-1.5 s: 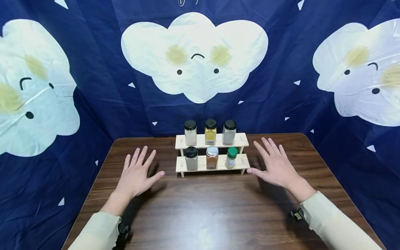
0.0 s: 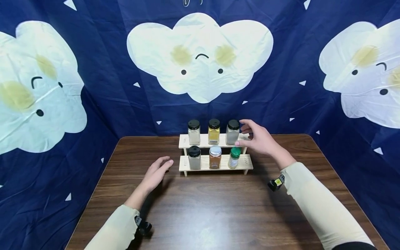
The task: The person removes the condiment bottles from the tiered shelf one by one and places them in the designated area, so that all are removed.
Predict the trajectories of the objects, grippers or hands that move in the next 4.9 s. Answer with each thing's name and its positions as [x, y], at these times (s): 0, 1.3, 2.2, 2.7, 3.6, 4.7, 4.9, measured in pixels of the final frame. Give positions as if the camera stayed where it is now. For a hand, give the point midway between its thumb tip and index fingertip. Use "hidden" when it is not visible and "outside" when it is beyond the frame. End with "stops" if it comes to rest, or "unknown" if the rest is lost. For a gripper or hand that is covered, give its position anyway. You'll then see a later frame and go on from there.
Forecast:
black-lidded jar of gray spice: [233, 133] [233, 133] [238, 129] [247, 129] [265, 140] [264, 151] [265, 151]
left hand: [165, 159] [175, 165] stops
right hand: [232, 132] [230, 129] [235, 126] [244, 125] [263, 136] [262, 146] [262, 147]

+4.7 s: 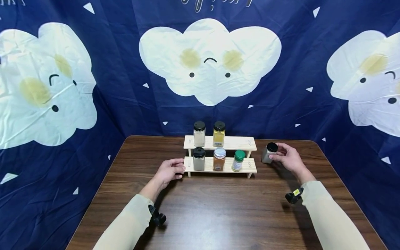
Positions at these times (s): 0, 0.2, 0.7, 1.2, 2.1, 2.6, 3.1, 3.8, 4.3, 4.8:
black-lidded jar of yellow spice: [219, 134] [219, 134] [219, 134] [219, 134] [219, 134] [219, 134] [219, 134] [219, 134] [227, 130] [244, 128]
right hand: [267, 151] [267, 151] [265, 148] [261, 138] [225, 129] [217, 130] [215, 131] [216, 130] [224, 126] [241, 123]

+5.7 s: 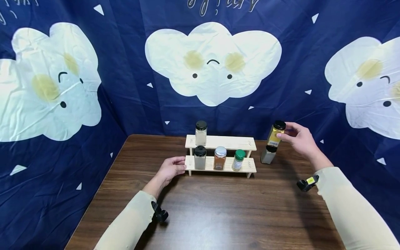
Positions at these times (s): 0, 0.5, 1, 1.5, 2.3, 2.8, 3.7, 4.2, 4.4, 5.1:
black-lidded jar of yellow spice: [276, 133] [289, 140] [286, 148] [283, 153] stops
right hand: [275, 130] [287, 136] [284, 145] [282, 150] [282, 151] [282, 148] [264, 127] [237, 126] [228, 128] [209, 129]

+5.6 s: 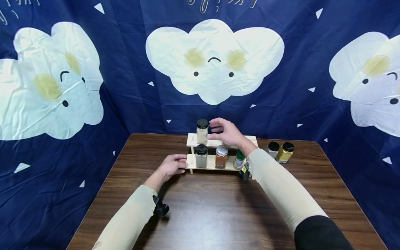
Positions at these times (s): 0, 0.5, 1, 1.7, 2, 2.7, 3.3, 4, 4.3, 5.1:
black-lidded jar of off-white spice: [202, 131] [202, 131] [202, 131] [202, 132] [202, 131] [206, 131] [215, 128] [240, 125] [251, 124] [290, 131]
right hand: [203, 130] [200, 130] [200, 130] [199, 130] [199, 130] [203, 129] [213, 125] [239, 121] [250, 120] [290, 129]

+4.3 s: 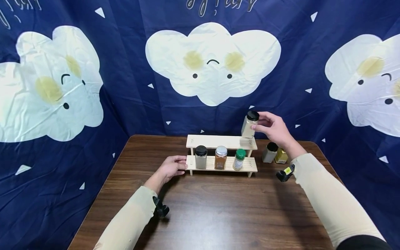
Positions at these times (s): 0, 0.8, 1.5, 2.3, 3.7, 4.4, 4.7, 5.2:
black-lidded jar of off-white spice: [250, 125] [286, 131] [304, 136] [299, 149] [297, 154] stops
right hand: [249, 121] [288, 129] [305, 133] [299, 147] [297, 152] [299, 149] [300, 146] [292, 142]

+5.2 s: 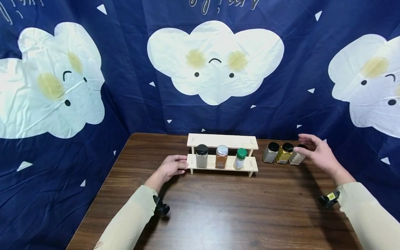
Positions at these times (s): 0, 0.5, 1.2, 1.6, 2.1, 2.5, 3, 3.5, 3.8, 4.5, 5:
small green-capped spice bottle: [240, 158] [240, 158] [240, 158] [240, 158] [240, 158] [240, 158] [244, 157] [258, 157] [267, 158] [272, 165] [272, 165]
right hand: [293, 143] [273, 145] [248, 154] [240, 157] [236, 158] [236, 157] [241, 155] [256, 154] [264, 156] [269, 163] [268, 164]

